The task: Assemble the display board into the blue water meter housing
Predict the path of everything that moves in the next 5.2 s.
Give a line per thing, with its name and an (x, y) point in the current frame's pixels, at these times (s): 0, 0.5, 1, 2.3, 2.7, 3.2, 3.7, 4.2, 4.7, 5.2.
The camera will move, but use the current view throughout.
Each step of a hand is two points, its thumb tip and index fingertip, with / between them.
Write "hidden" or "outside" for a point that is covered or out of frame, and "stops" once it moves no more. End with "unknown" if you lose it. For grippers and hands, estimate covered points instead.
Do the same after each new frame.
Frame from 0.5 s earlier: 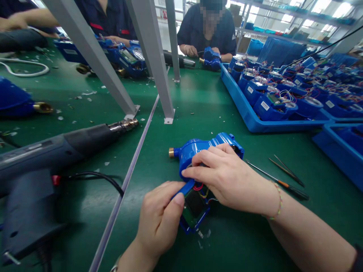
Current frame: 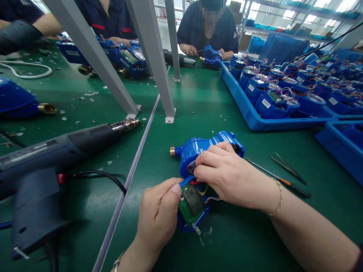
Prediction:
LCD display board in blue casing: (193, 204) (191, 206) (188, 202) (184, 210) (184, 212) (184, 217) (183, 213) (181, 213) (179, 211) (182, 206)
blue water meter housing: (210, 151) (209, 151) (209, 152) (208, 158) (208, 158) (209, 159) (209, 159) (208, 159) (207, 157) (209, 156)
left hand: (180, 185)/(189, 197) (180, 179)/(186, 197) (173, 178)/(180, 195) (169, 183)/(172, 204) (170, 184)/(179, 201) (175, 185)/(177, 207) (175, 183)/(176, 203) (175, 182)/(174, 205) (167, 198)/(178, 199) (168, 197)/(179, 194)
right hand: (199, 176)/(200, 182) (203, 177)/(205, 186) (198, 182)/(192, 175) (190, 192)/(194, 193) (191, 189)/(198, 193) (192, 194)/(203, 201) (195, 189)/(202, 195) (195, 193)/(204, 200) (194, 188)/(191, 189) (194, 191)/(193, 189)

